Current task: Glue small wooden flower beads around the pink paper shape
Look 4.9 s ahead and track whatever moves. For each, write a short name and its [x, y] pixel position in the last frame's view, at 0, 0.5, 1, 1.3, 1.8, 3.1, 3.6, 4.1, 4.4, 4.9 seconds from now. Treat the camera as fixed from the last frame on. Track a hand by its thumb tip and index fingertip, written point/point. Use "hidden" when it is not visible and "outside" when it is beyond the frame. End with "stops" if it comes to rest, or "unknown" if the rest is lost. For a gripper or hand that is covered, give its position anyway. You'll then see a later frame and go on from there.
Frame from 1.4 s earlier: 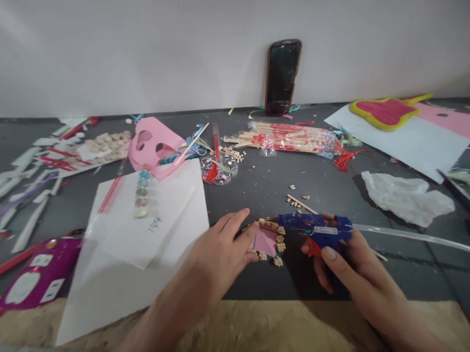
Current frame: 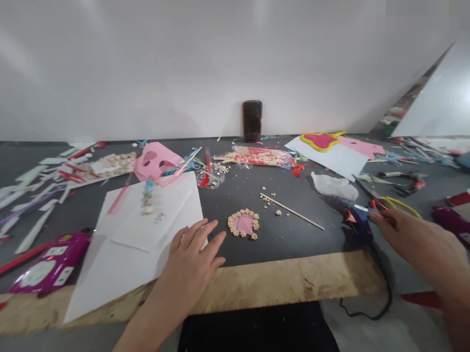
small wooden flower bead: [278, 212] [277, 211] [259, 230] [263, 226] [253, 230] hidden hidden hidden hidden hidden
left hand: [219, 250]/[226, 234] [186, 242]/[190, 220] [238, 240]/[239, 226] [250, 238]/[249, 228] [236, 238]/[239, 225] [234, 232]/[241, 230] [235, 231]/[241, 232] [236, 234]/[234, 235] [240, 236]/[245, 228] [248, 239]/[247, 227]
right hand: [362, 213]/[373, 218] [279, 210]/[279, 212] [264, 233]/[259, 228] [267, 228]/[262, 225] [257, 230]/[252, 228] [250, 235]/[242, 227] [251, 234]/[243, 227] [257, 231]/[254, 225] stops

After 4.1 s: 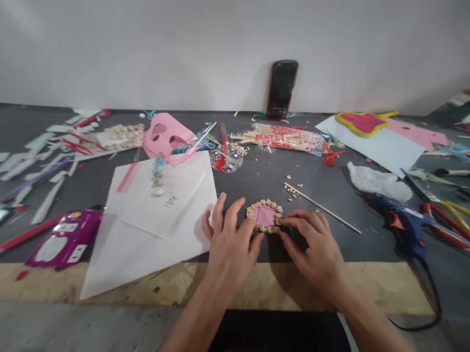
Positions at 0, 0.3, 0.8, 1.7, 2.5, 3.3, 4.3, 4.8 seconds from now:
left hand: [258, 230]/[256, 232] [263, 233]/[269, 225] [272, 238]/[270, 223] [272, 237]/[270, 224] [270, 236]/[270, 226] [264, 232]/[268, 222] [260, 230]/[265, 222] [259, 228]/[262, 225]
right hand: [283, 230]/[280, 223] [282, 231]/[277, 225] [283, 230]/[279, 226] [293, 228]/[288, 220] [283, 230]/[279, 226] stops

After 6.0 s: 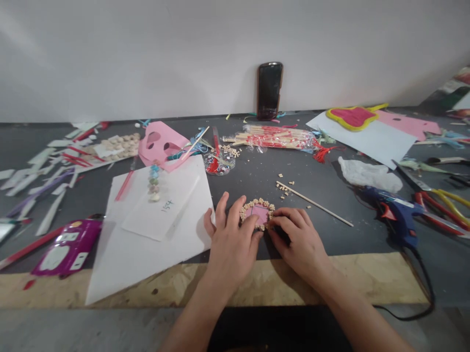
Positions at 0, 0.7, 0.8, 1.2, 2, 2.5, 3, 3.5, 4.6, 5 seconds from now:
left hand: [258, 228]/[258, 220] [244, 227]/[246, 224] [239, 226]/[241, 229] [241, 223]/[242, 229] [228, 200]/[248, 202] [233, 204]/[253, 202] [239, 206]/[252, 202] stops
right hand: [273, 227]/[268, 225] [272, 227]/[268, 225] [272, 227]/[268, 225] [272, 227]/[268, 225] [273, 227]/[268, 226] [273, 227]/[268, 224] [273, 227]/[269, 224] [274, 228]/[270, 222] [284, 220]/[277, 212] [287, 218]/[278, 210]

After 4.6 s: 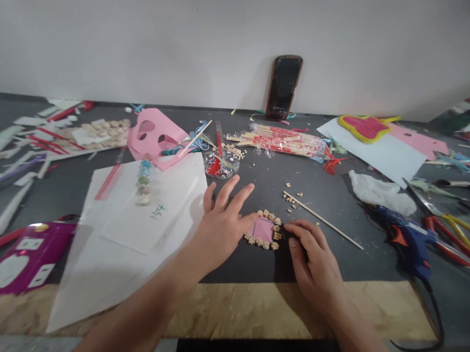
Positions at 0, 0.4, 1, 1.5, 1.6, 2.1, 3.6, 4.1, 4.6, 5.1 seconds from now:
right hand: [293, 240]/[284, 229] [296, 239]/[286, 227] [289, 227]/[279, 219] [290, 227]/[281, 219] [289, 227]/[279, 219] [284, 246]/[278, 237] [283, 236]/[280, 233] [283, 239]/[278, 236] [288, 229]/[279, 227] [287, 230]/[277, 228]

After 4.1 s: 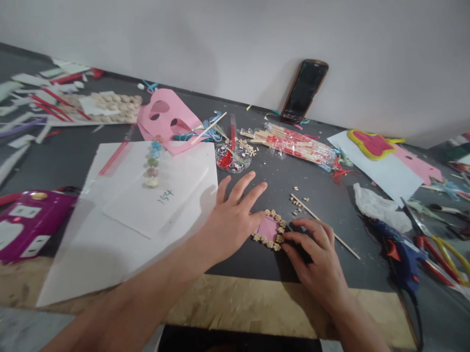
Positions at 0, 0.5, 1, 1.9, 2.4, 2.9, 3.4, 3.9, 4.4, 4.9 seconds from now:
right hand: [288, 241]/[284, 237] [294, 232]/[285, 229] [293, 233]/[284, 230] [289, 225]/[284, 220] [290, 227]/[284, 222] [290, 223]/[285, 216] [281, 213]/[277, 213] [282, 212]/[279, 213] [278, 213]/[278, 214] [287, 213]/[274, 209]

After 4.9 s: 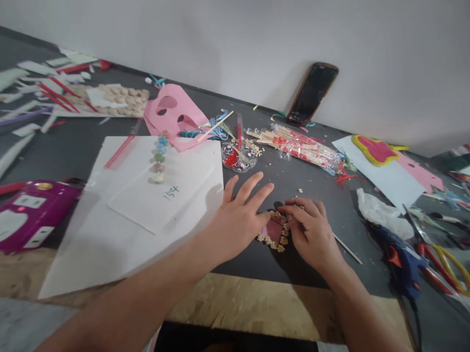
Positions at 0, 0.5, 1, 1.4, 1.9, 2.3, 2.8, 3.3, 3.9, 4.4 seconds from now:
left hand: [264, 217]/[269, 216] [265, 217]/[268, 216] [263, 217]/[270, 216] [251, 213]/[271, 214] [249, 207]/[264, 207] [250, 210]/[253, 216] [247, 204]/[256, 210] [251, 215]/[270, 214] [276, 271]/[291, 246] [253, 222]/[269, 217]
right hand: [292, 215]/[279, 210] [287, 219]/[273, 213] [288, 218]/[277, 212] [289, 219]/[278, 214] [299, 215]/[290, 211] [320, 210]/[315, 216] [319, 271]/[310, 272] [304, 272]/[292, 257] [312, 273]/[297, 262] [309, 273]/[289, 259]

